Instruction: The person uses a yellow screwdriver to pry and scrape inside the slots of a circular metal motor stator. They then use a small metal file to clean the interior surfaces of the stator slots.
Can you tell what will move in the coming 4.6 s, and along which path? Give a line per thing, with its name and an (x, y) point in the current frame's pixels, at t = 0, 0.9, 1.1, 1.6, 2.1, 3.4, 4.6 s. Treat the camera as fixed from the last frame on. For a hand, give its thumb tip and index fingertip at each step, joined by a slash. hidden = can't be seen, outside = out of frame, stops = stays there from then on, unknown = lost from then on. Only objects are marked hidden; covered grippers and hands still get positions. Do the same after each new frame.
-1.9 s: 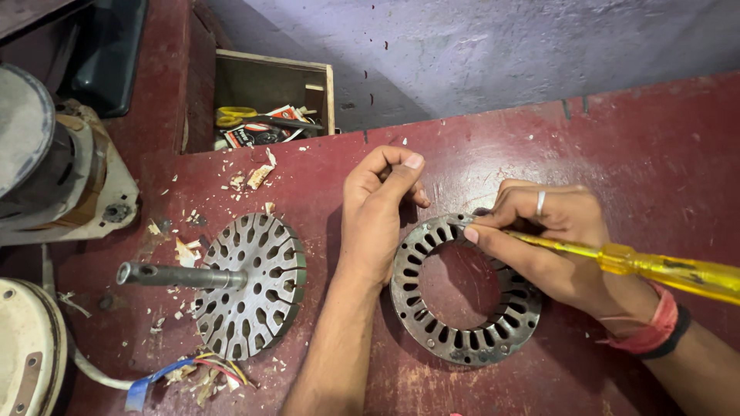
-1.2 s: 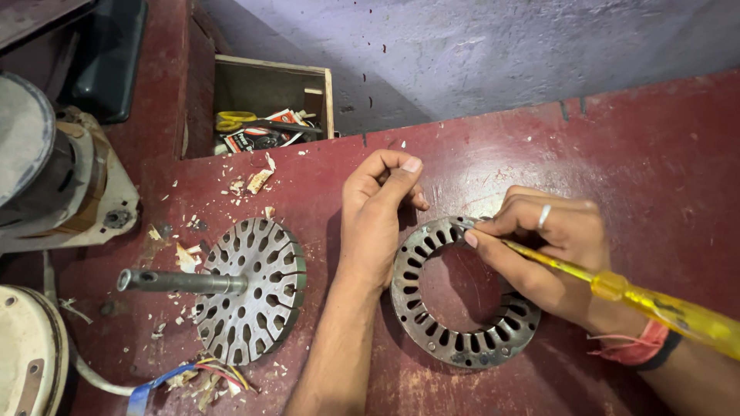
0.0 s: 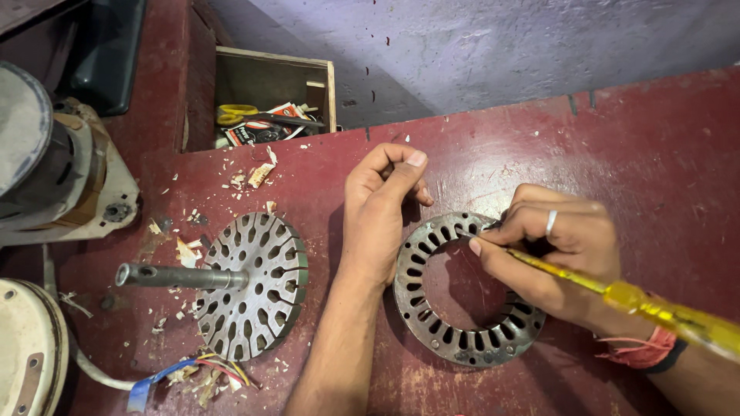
slotted metal stator ring: (469, 290) (469, 290) (469, 290) (469, 290) (469, 290) (472, 296) (472, 272)
left hand: (418, 157)/(423, 167) (412, 175)/(416, 182) (414, 181)/(420, 190) (435, 255)/(432, 265) (439, 291)/(438, 279) (463, 339)/(451, 276) (469, 324)/(459, 240)
right hand: (480, 244)/(495, 248) (480, 246)/(490, 247) (501, 234)/(513, 238) (516, 256)/(522, 261) (519, 278)/(522, 283) (560, 299)/(563, 295) outside

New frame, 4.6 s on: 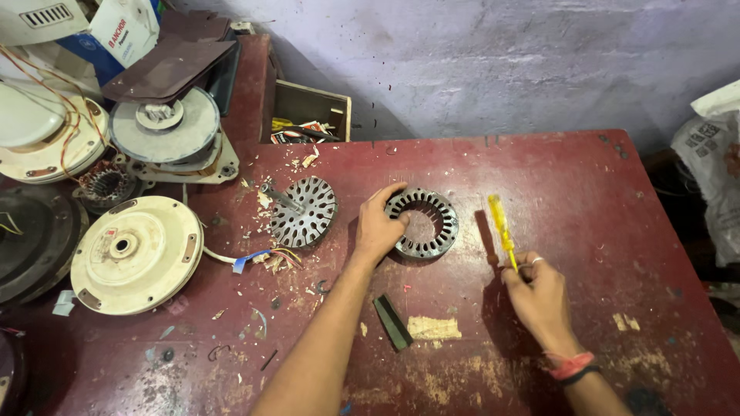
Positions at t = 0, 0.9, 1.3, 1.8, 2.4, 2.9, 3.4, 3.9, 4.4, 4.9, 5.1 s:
yellow-handled screwdriver: (509, 247) (478, 278) stops
slotted metal stator ring: (421, 224) (423, 222) (422, 222) (419, 227) (421, 227) (421, 227) (421, 225) (419, 225) (412, 244) (404, 242) (403, 240)
small dark flat file: (392, 322) (412, 269) (414, 192) (407, 201) (413, 193) (413, 195) (415, 197) (406, 201) (424, 212) (448, 227) (443, 234)
left hand: (405, 215)/(404, 185) (400, 217)/(395, 179) (402, 212)/(387, 178) (404, 218)/(377, 171) (402, 219)/(377, 174) (405, 219)/(382, 174) (405, 216)/(384, 173) (404, 218)/(386, 175) (396, 230)/(388, 201) (401, 222)/(394, 194) (401, 220)/(394, 193)
right hand: (508, 270)/(508, 266) (420, 282)/(419, 274) (415, 192)/(417, 185) (406, 202)/(413, 191) (408, 196)/(425, 191) (408, 200)/(420, 198) (410, 201)/(424, 199) (403, 203)/(415, 198) (421, 213)/(436, 215) (441, 226)/(447, 222) (434, 235)/(441, 237)

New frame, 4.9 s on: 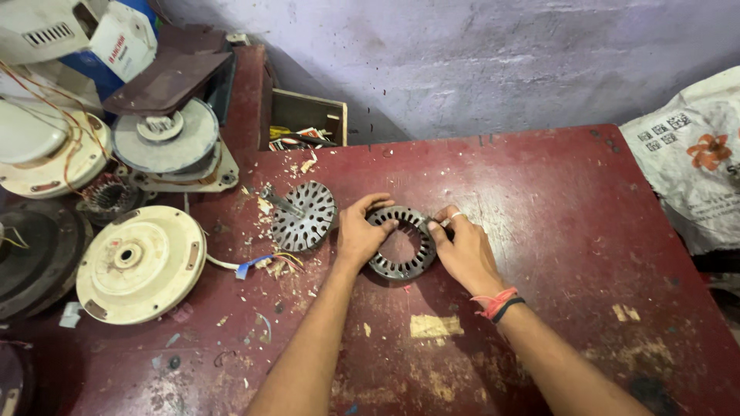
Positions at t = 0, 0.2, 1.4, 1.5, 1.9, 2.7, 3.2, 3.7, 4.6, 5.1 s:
small dark flat file: (442, 226) (437, 233) (444, 244) (440, 230) (434, 223) (439, 225) (444, 246) (437, 225) (438, 239) (444, 239)
right hand: (435, 226)/(440, 222) (428, 235)/(435, 236) (426, 229)/(438, 229) (429, 230)/(439, 233) stops

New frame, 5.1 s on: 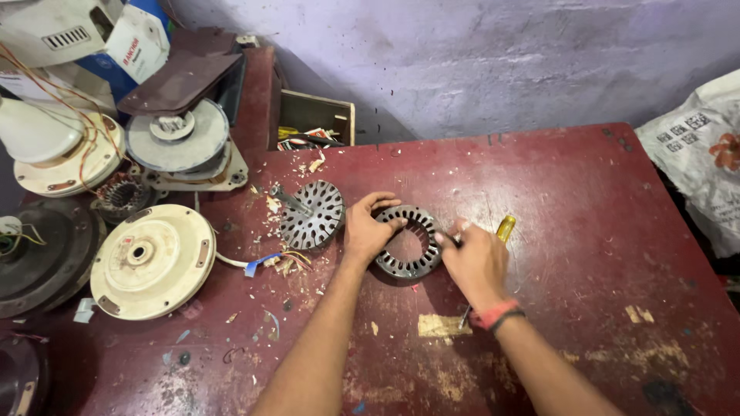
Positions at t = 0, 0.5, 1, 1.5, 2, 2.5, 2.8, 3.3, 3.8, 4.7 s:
small dark flat file: (451, 239) (442, 222) (445, 241) (440, 225) (435, 215) (439, 223) (436, 219) (445, 236) (442, 239) (433, 221)
right hand: (438, 233)/(446, 236) (434, 229)/(445, 232) (434, 232)/(445, 236) (425, 225)/(442, 229) (424, 223)/(440, 224) (423, 216)/(440, 222) (424, 220)/(439, 226) (428, 225)/(438, 219) (427, 230)/(432, 228) (424, 229)/(430, 223)

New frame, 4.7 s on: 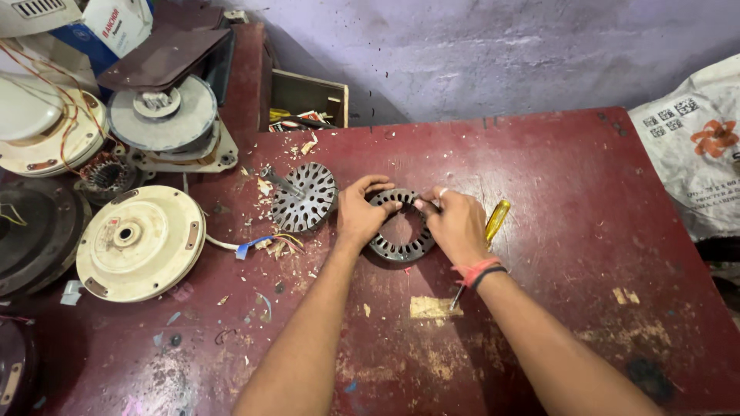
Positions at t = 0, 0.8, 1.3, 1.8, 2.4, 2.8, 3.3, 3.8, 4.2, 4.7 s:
small dark flat file: (430, 202) (428, 199) (427, 199) (430, 204) (415, 189) (416, 188) (413, 189) (417, 191) (422, 194) (433, 208)
right hand: (422, 210)/(428, 204) (420, 209)/(429, 205) (416, 202)/(426, 203) (413, 201)/(421, 195) (406, 195)/(412, 188) (406, 194)/(410, 189) (403, 195)/(408, 188) (406, 195)/(409, 187) (410, 200)/(417, 194) (415, 206)/(421, 201)

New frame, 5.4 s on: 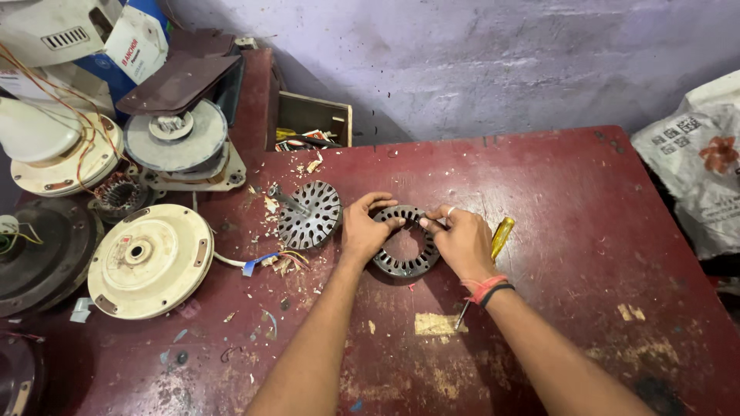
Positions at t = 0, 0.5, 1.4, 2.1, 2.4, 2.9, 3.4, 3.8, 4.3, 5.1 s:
small dark flat file: (437, 222) (442, 230) (451, 248) (440, 232) (446, 236) (444, 239) (446, 249) (445, 241) (440, 219) (438, 216)
right hand: (427, 231)/(434, 224) (430, 229)/(438, 226) (434, 240)/(441, 235) (426, 231)/(431, 227) (435, 241)/(443, 238) (431, 234)/(435, 234) (428, 233)/(435, 230) (429, 231)/(435, 232) (430, 224)/(438, 224) (429, 223)/(435, 221)

